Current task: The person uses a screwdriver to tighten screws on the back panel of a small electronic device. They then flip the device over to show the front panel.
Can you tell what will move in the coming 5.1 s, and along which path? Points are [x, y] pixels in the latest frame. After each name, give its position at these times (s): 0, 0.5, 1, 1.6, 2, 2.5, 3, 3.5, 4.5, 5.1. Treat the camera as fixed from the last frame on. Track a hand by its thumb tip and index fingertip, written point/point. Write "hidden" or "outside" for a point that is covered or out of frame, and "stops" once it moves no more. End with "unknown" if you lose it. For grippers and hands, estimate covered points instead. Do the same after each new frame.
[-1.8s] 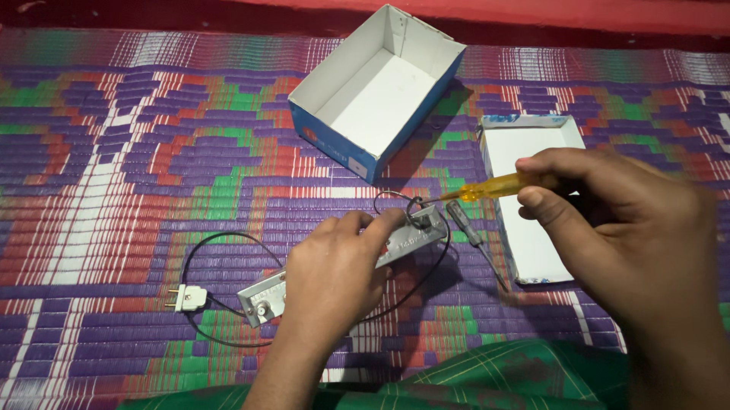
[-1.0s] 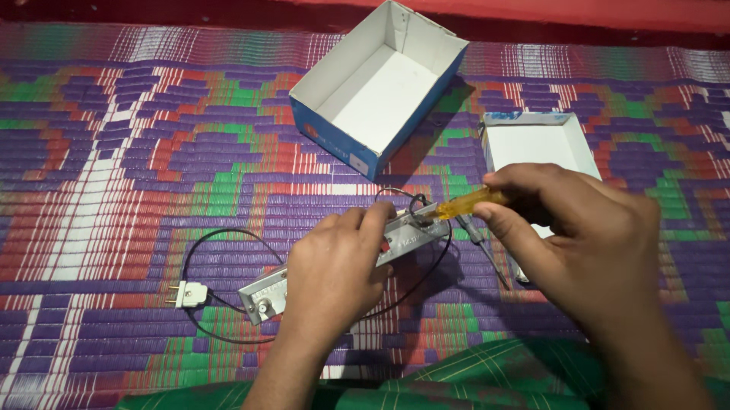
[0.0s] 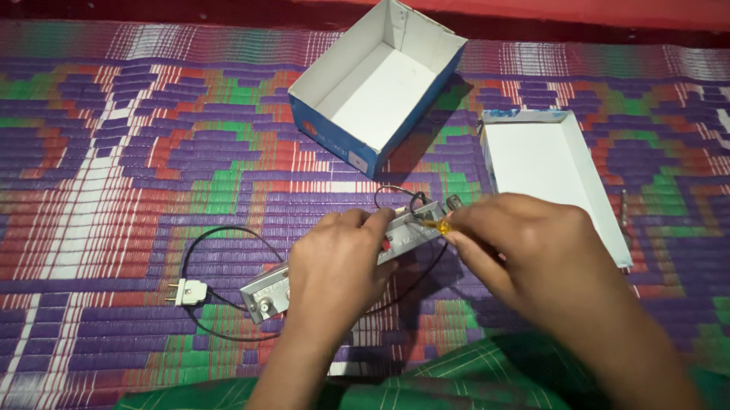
yellow-handled screwdriver: [444, 227] [437, 234] [434, 240] [444, 248] [452, 261] [501, 273] [473, 236] [471, 236] [471, 249] [480, 266]
grey metal set-top box: [346, 262] [350, 263] [352, 270] [349, 275] [350, 272] [349, 272] [349, 271] [349, 271] stops
left hand: [394, 269]/[385, 217] [374, 254]/[380, 238] [389, 257]/[381, 238] [400, 266]/[381, 243] [380, 258]/[380, 237] [395, 265]/[384, 244] [378, 255]/[386, 239] [379, 256]/[383, 238] [406, 276]/[387, 241] [372, 264]/[386, 238]
right hand: [452, 243]/[457, 223] [465, 261]/[446, 233] [464, 273]/[455, 250] [449, 249]/[458, 264] [460, 253]/[449, 270] [513, 267]/[489, 279] [498, 268]/[478, 234] [507, 266]/[474, 236] [475, 252]/[496, 269] [487, 260]/[467, 271]

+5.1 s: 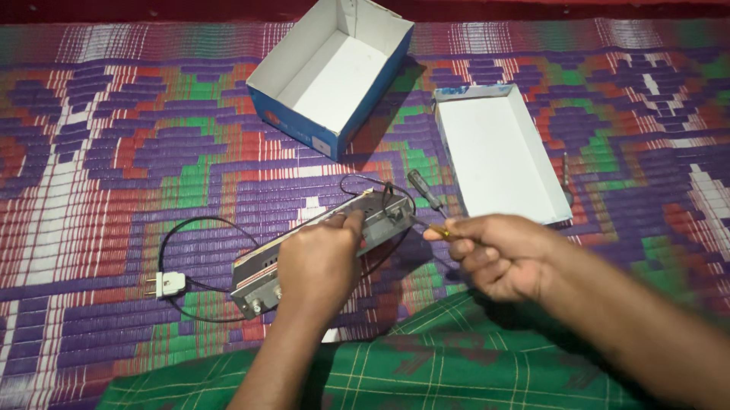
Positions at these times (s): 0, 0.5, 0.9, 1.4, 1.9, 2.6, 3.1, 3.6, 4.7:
yellow-handled screwdriver: [443, 232] [446, 267] [442, 217] [436, 220] [428, 219] [429, 233] [438, 206] [441, 186] [443, 198]
grey metal set-top box: [324, 252] [321, 255] [322, 250] [321, 248] [320, 251] [321, 249] [332, 232] [336, 210] [369, 204]
black power cord with white plug: [169, 278] [169, 278] [169, 278] [169, 278] [169, 278] [169, 278] [176, 277] [207, 247] [214, 235]
left hand: [345, 238]/[356, 214] [351, 252]/[356, 220] [345, 244]/[354, 218] [347, 238]/[355, 214] [348, 248]/[357, 216] [344, 241]/[353, 213] [354, 236]/[371, 209] [344, 224]/[364, 204] [295, 203]/[301, 181]
right hand: [448, 227]/[432, 238] [447, 245]/[435, 251] [459, 243]/[445, 218] [444, 231]/[442, 221] [470, 238]/[455, 219] [437, 236]/[426, 244] [444, 206]/[428, 215] [440, 195]/[433, 202] [418, 203]/[436, 191]

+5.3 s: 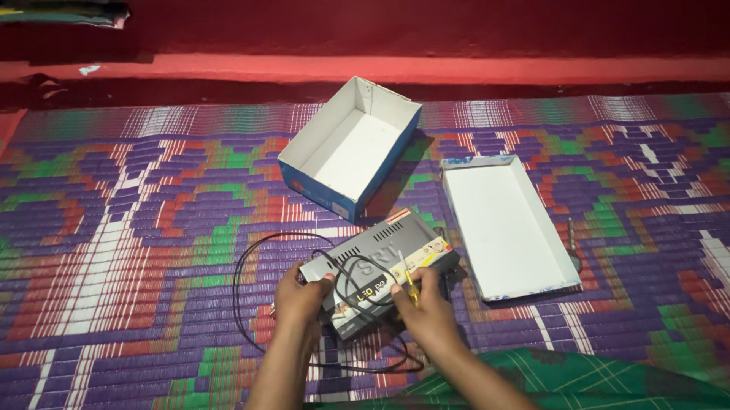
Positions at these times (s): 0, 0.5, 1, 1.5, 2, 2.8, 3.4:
yellow-handled screwdriver: [412, 285] [413, 276] [417, 267] [410, 265] [404, 258] [409, 253] [430, 249]
black power cord with white plug: [237, 298] [235, 300] [230, 305] [231, 303] [228, 303] [220, 305] [220, 305]
left hand: [331, 277]/[313, 259] [319, 282]/[309, 259] [311, 268]/[292, 242] [366, 311]/[358, 257] [287, 290]/[285, 267] [314, 282]/[285, 254] [323, 279]/[297, 284]
right hand: [392, 284]/[411, 276] [402, 275]/[407, 268] [410, 274]/[415, 260] [403, 277]/[407, 248] [405, 273]/[402, 251] [414, 270]/[411, 245] [432, 262]/[435, 243]

